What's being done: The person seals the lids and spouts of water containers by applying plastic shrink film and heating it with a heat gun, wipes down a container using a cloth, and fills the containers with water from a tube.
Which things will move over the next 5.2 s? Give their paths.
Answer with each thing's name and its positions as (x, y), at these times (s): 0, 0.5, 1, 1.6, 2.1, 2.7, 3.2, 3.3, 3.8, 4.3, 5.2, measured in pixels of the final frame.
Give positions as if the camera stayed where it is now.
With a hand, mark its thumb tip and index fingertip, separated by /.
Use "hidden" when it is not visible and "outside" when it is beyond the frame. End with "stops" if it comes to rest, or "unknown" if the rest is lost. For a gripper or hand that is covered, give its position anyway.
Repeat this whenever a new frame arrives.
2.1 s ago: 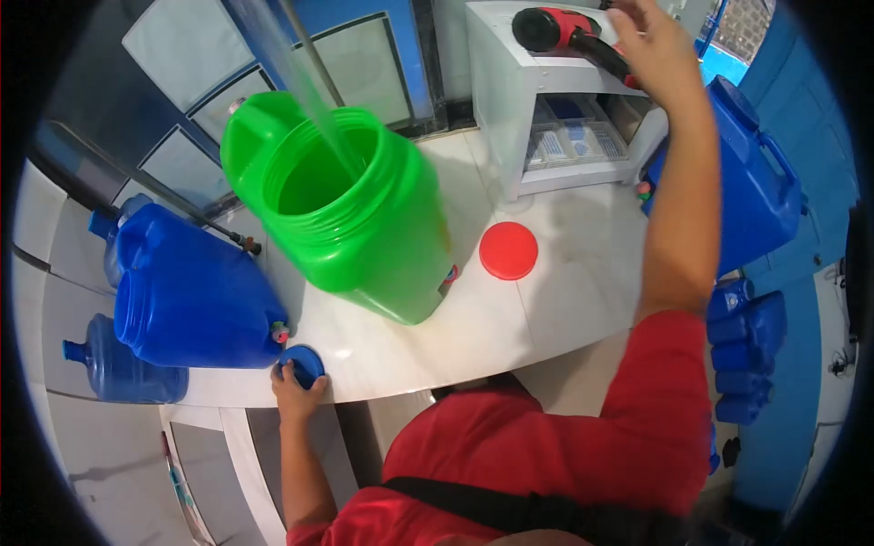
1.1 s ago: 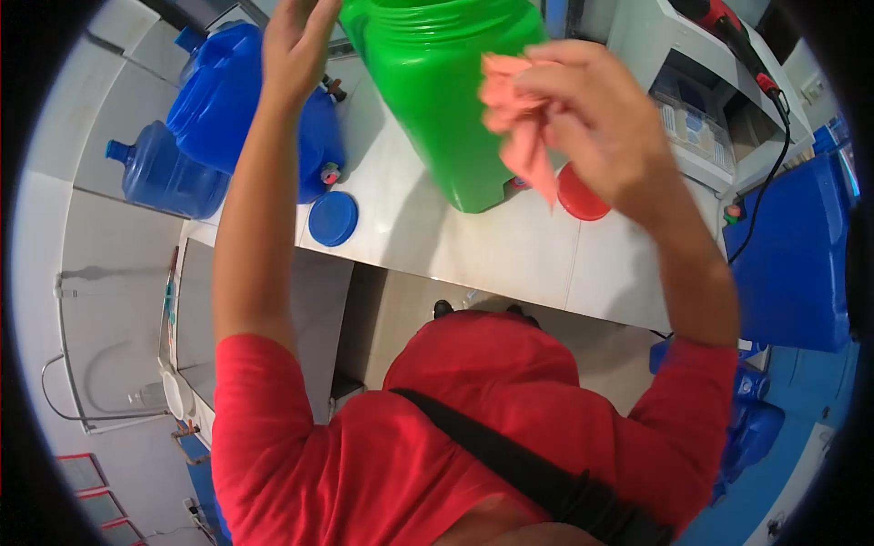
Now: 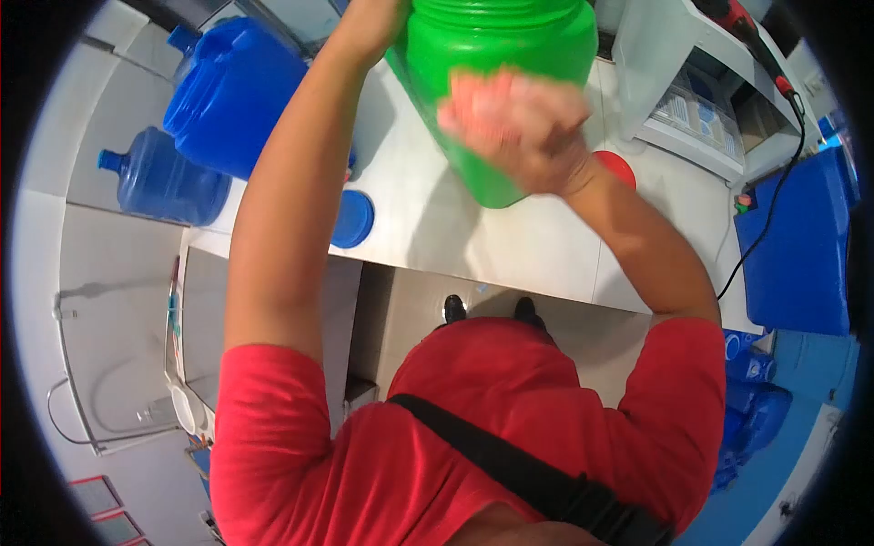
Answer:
pink cloth: (481, 98) (571, 135) (570, 135) (568, 136) (564, 56) (435, 122) (414, 93) (393, 62) (416, 29) outside (384, 75)
left hand: outside outside outside outside outside outside outside (255, 128)/(269, 54) (409, 46)/(381, 3) (377, 17)/outside (410, 79)/(413, 60)
right hand: (472, 128)/(452, 125) (572, 128)/(593, 105) (577, 89)/(576, 71) (582, 89)/(566, 76) (558, 20)/outside (448, 168)/(421, 133) (431, 171)/(413, 138) (407, 150)/(376, 119) (604, 46)/(674, 3) (588, 23)/outside (595, 25)/outside

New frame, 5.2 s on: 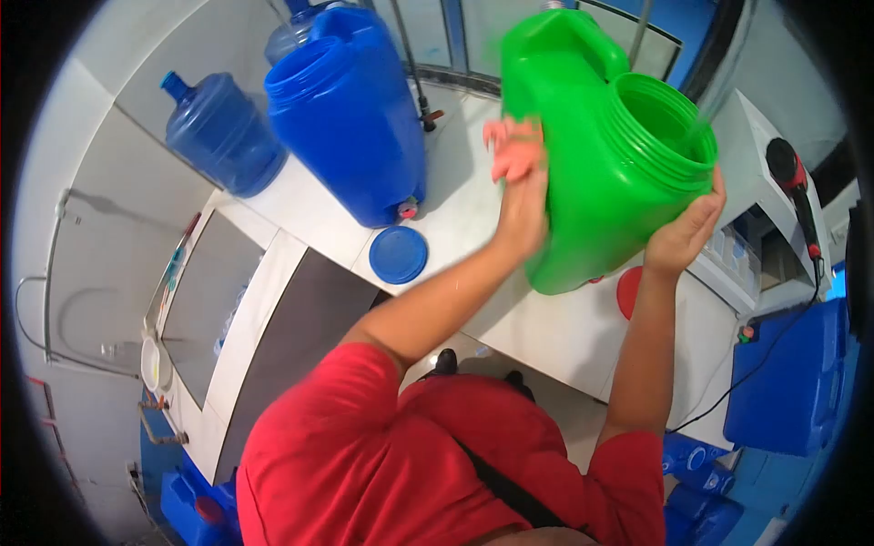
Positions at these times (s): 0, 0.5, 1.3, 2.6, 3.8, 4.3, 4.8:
pink cloth: (513, 147) (547, 252) (499, 167) (462, 157) (724, 226) (686, 217) hidden
left hand: (540, 165)/(540, 143) (569, 257)/(543, 202) (506, 166)/(525, 168) (463, 137)/(465, 147) (620, 206)/(608, 153) (613, 100)/(598, 63) (606, 93)/(596, 68)
right hand: (713, 198)/(706, 156) (713, 197)/(713, 156) (713, 198)/(708, 156) (713, 197)/(706, 154) (739, 223)/(739, 203) (711, 187)/(687, 158) (637, 70)/(621, 66)

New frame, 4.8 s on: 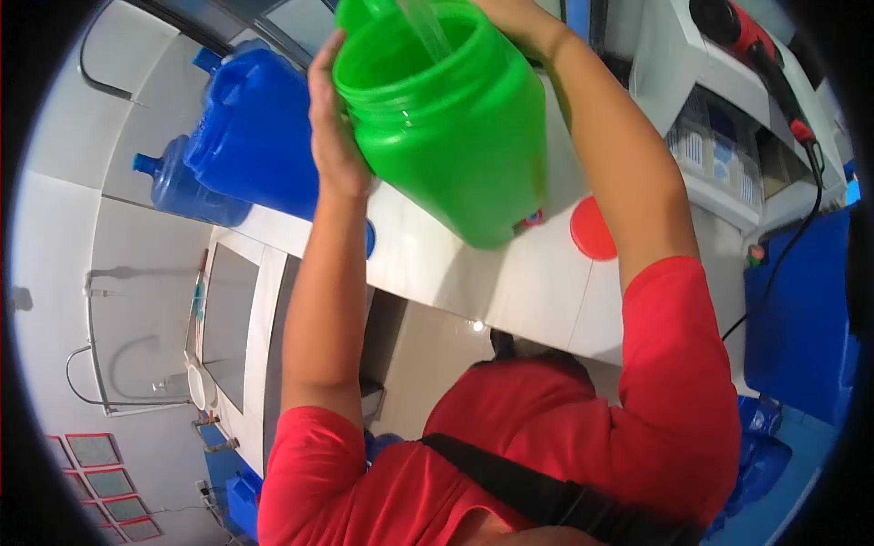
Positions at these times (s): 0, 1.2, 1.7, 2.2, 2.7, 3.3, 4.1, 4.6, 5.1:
pink cloth: hidden (611, 238) (624, 265) (810, 172) (809, 105) (815, 123) stops
red round lid: (597, 228) (566, 223) (653, 231) (610, 253) (656, 271) stops
small printed shrink film sleeve: hidden hidden hidden hidden hidden hidden (704, 140) (600, 260) (592, 257)
left hand: (309, 77)/(346, 37) (560, 214)/(591, 188) (598, 232)/(647, 206) (597, 228)/(622, 231) (527, 208)/(558, 221) (527, 206)/(535, 216) (569, 277)/(573, 263) (599, 252)/(609, 247) (570, 248)/(575, 248)
right hand: outside (594, 258)/(616, 212) (621, 302)/(612, 271) unknown

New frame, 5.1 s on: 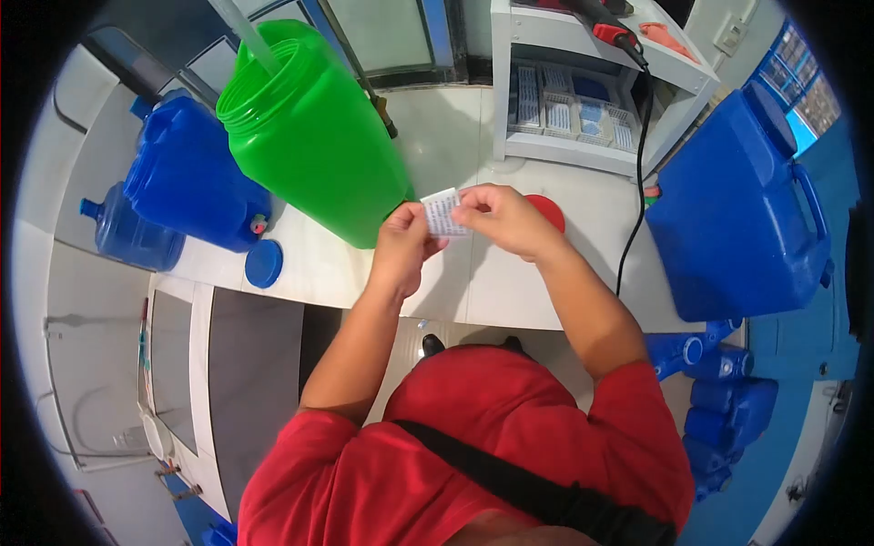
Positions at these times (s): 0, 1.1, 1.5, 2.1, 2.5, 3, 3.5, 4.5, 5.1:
blue round lid: (264, 263) (264, 263) (264, 263) (264, 263) (264, 263) (264, 263) (262, 261) (144, 160) (140, 161)
red and black heat gun: (594, 14) (652, 32) (683, 90) (519, 196) (520, 194) (554, 173) outside outside outside
small printed shrink film sleeve: (445, 213) (407, 212) stops
left hand: (425, 211)/(432, 212) (413, 213)/(397, 221) (425, 218)/(388, 221) (421, 220)/(390, 218) (418, 229)/(393, 220) (408, 244)/(391, 240) (273, 267)/(234, 255) (150, 151)/(143, 136) (152, 145)/(147, 133)
right hand: (455, 217)/(457, 211) outside (699, 203)/(638, 109) (528, 230)/(523, 228) (531, 221)/(520, 220) (571, 210)/(551, 206) outside (541, 108)/(547, 105) (560, 84)/(572, 88)

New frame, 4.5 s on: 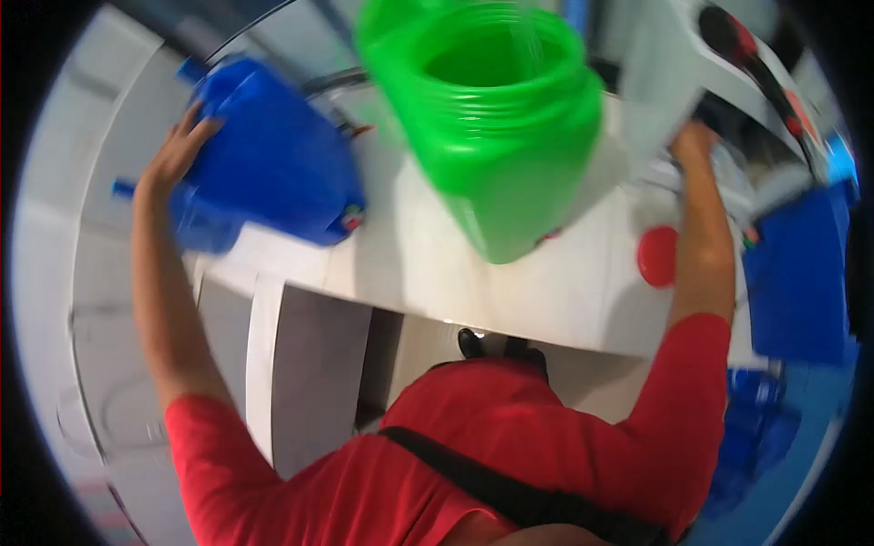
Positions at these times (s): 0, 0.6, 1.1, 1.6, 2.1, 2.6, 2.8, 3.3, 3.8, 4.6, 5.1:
blue round lid: (202, 134) (194, 137) (187, 147) (193, 147) (195, 141) (198, 150) (201, 146) (188, 156) (186, 151) (181, 149) (190, 148)
long printed shrink film band: hidden (695, 133) (683, 243) (482, 307) (377, 344) (365, 335) (363, 336) (332, 327) (315, 311) (389, 290) (361, 298)
left hand: (213, 122)/(200, 103) (218, 114)/(207, 98) (206, 155)/(213, 96) (222, 139)/(211, 90) (219, 124)/(197, 106) (215, 131)/(191, 112) (222, 163)/(210, 100) (209, 166)/(213, 101) (218, 119)/(197, 99) (200, 152)/(210, 88) (209, 134)/(186, 106)
right hand: (675, 136)/(679, 133) (711, 126)/(714, 129) (693, 273)/(694, 265) (507, 335)/(513, 328) (406, 348)/(407, 343) (386, 332)/(388, 326) (401, 331)/(405, 326) (366, 316)/(368, 314) (336, 296)/(337, 287) (410, 282)/(415, 279) (392, 277)/(396, 275)

